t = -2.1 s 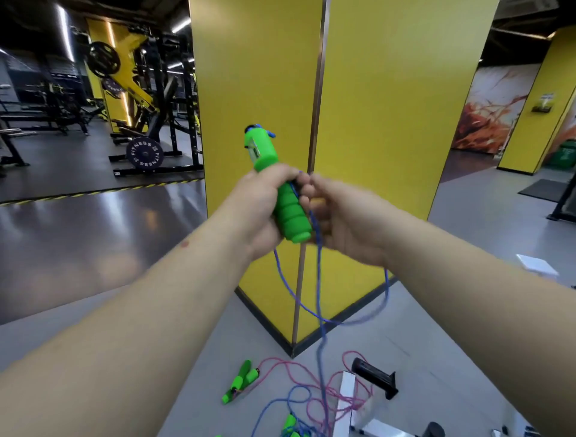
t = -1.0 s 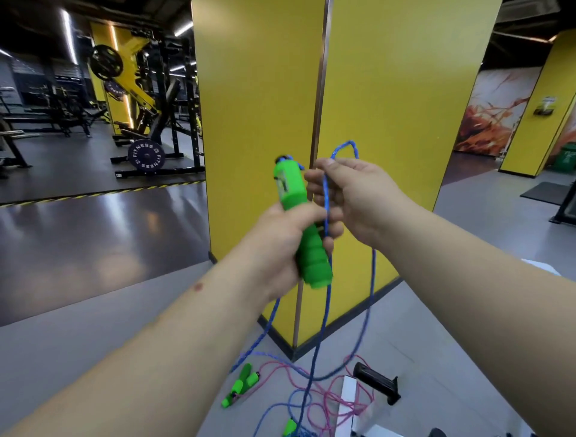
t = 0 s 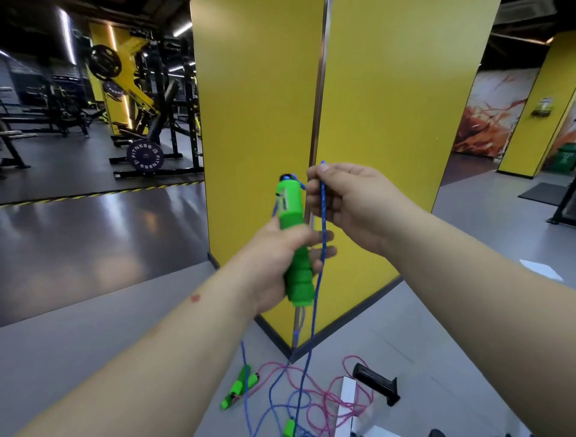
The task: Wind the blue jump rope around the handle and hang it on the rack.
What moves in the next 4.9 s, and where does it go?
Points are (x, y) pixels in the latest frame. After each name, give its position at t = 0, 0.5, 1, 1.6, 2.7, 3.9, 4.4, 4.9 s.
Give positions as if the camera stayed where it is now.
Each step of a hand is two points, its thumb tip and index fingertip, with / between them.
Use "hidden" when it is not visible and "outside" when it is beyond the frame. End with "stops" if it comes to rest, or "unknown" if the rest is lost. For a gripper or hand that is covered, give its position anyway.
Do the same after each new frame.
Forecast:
blue jump rope with green handles: (297, 248) (278, 229) (277, 225) (301, 249) (298, 227) (303, 246) (303, 223) (312, 258)
left hand: (321, 234)/(313, 220) (303, 214)/(293, 203) (299, 208)/(290, 201) (331, 227)/(316, 218) (333, 228)/(309, 207) (332, 270)/(315, 224) (286, 229)/(296, 203) (284, 268)/(291, 270)
right hand: (318, 170)/(307, 179) (316, 176)/(306, 176) (316, 167)/(299, 172) (318, 153)/(306, 159) (318, 193)/(315, 188) (328, 170)/(345, 205) (350, 187)/(336, 232) (324, 208)/(345, 222)

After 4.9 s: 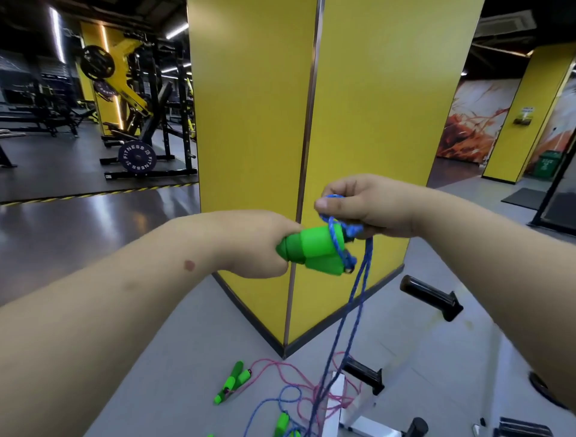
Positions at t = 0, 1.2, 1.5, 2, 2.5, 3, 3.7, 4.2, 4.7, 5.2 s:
blue jump rope with green handles: (301, 247) (275, 222) (305, 258) (287, 201) (300, 244) (284, 206) (290, 157) (299, 234) (296, 154) (296, 222)
left hand: (277, 256)/(284, 257) (268, 244)/(269, 215) (275, 284)/(308, 249) (275, 224)/(269, 193) (269, 250)/(295, 215) (267, 215)/(266, 188) (272, 176)/(263, 159) (278, 235)/(283, 210) (279, 164)/(265, 167) (292, 222)/(283, 200)
right hand: (313, 204)/(330, 216) (301, 242)/(310, 253) (312, 212)/(303, 217) (299, 224)/(305, 245) (307, 206)/(316, 209) (292, 219)/(304, 234) (292, 248)/(299, 250) (305, 200)/(312, 200) (287, 220)/(287, 244) (299, 221)/(305, 230)

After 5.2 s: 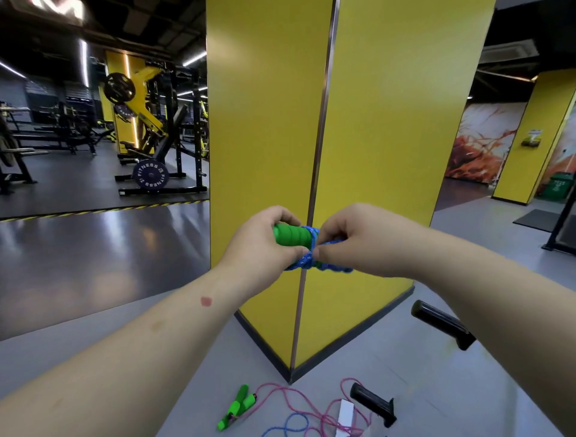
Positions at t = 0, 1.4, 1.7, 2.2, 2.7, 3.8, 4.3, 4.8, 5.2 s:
blue jump rope with green handles: (310, 249) (350, 253) (331, 184) (327, 218) (291, 237) (268, 244) (263, 252) (268, 250) (267, 235)
left hand: (305, 248)/(297, 227) (303, 234)/(322, 203) (290, 222)/(305, 223) (293, 229)/(297, 237) (309, 262)/(330, 252) (300, 255)/(309, 251) (311, 250)/(312, 253) (315, 246)/(314, 252) (313, 237)/(312, 231)
right hand: (314, 248)/(319, 258) (324, 218)/(314, 223) (335, 241)/(323, 236) (320, 240)/(316, 259) (334, 233)/(324, 244) (320, 247)/(304, 251) (322, 263)/(318, 262) (323, 262)/(317, 253) (339, 253)/(335, 253)

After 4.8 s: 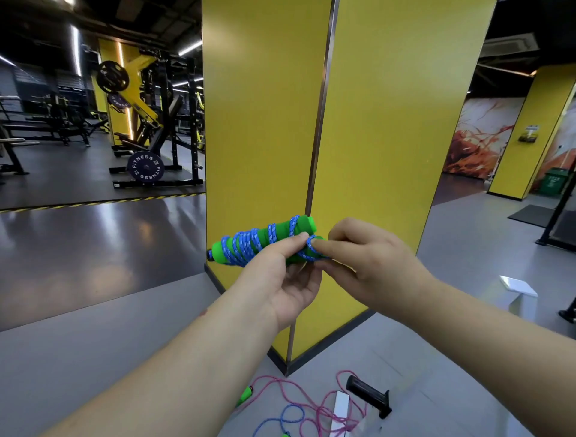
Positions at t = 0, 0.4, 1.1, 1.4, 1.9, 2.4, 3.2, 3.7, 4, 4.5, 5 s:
blue jump rope with green handles: (265, 241) (264, 226) (276, 222) (266, 219) (268, 214) (271, 196) (264, 210) (260, 209) (265, 207) (257, 225) (270, 240)
left hand: (314, 238)/(313, 244) (312, 228)/(311, 223) (306, 234)/(315, 233) (302, 225)/(305, 233) (302, 223)/(306, 234) (308, 214)/(303, 213) (295, 219)/(293, 224) (292, 213)/(293, 220) (297, 223)/(285, 216) (284, 230)/(300, 239) (301, 257)/(266, 223)
right hand: (322, 254)/(316, 245) (339, 245)/(334, 246) (291, 259)/(292, 233) (337, 232)/(317, 233) (279, 284)/(273, 263) (264, 275)/(266, 241) (317, 276)/(305, 224) (303, 253)/(294, 266) (309, 256)/(300, 272) (318, 241)/(314, 254) (314, 240)/(313, 254)

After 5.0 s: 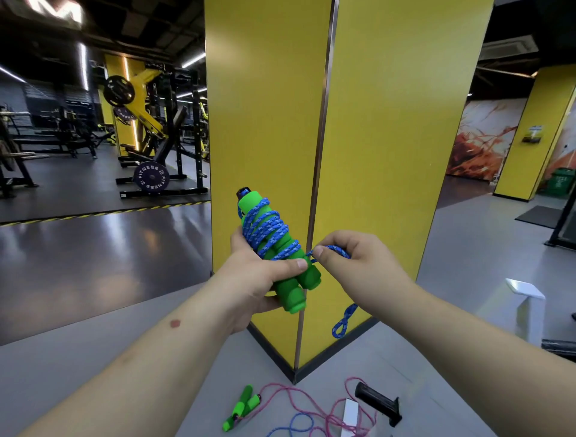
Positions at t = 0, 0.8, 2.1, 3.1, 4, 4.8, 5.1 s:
blue jump rope with green handles: (275, 248) (270, 239) (257, 248) (272, 256) (321, 232) (312, 276) (329, 304)
left hand: (307, 263)/(272, 231) (306, 242)/(261, 233) (284, 226)/(277, 235) (299, 229)/(301, 242) (299, 255)/(325, 187) (338, 244)/(329, 241) (335, 259)/(342, 280)
right hand: (318, 247)/(318, 261) (321, 251)/(318, 266) (325, 245)/(311, 255) (310, 272)/(305, 231) (329, 249)/(325, 215) (341, 246)/(334, 247) (349, 273)/(338, 268)

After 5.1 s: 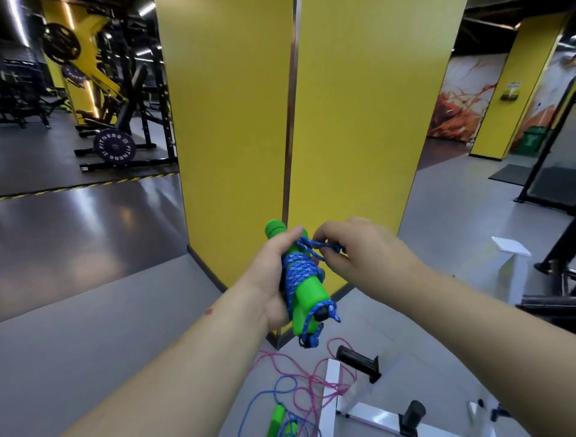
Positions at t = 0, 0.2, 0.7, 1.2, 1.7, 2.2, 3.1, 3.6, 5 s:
blue jump rope with green handles: (301, 279) (326, 299) (381, 310) (399, 301) (407, 302) (411, 305) (426, 307) (435, 314) (432, 326)
left hand: (308, 227)/(316, 251) (328, 260)/(333, 273) (376, 280)/(374, 288) (392, 267)/(386, 275) (397, 273)/(394, 280) (401, 275)/(399, 283) (410, 281)/(417, 287) (416, 281)/(433, 286) (427, 307)/(427, 296)
right hand: (324, 243)/(312, 238) (337, 267)/(331, 265) (391, 269)/(383, 272) (409, 259)/(399, 263) (403, 264)/(404, 270) (410, 265)/(400, 265) (409, 279)/(398, 263) (433, 294)/(426, 277) (451, 302)/(443, 282)

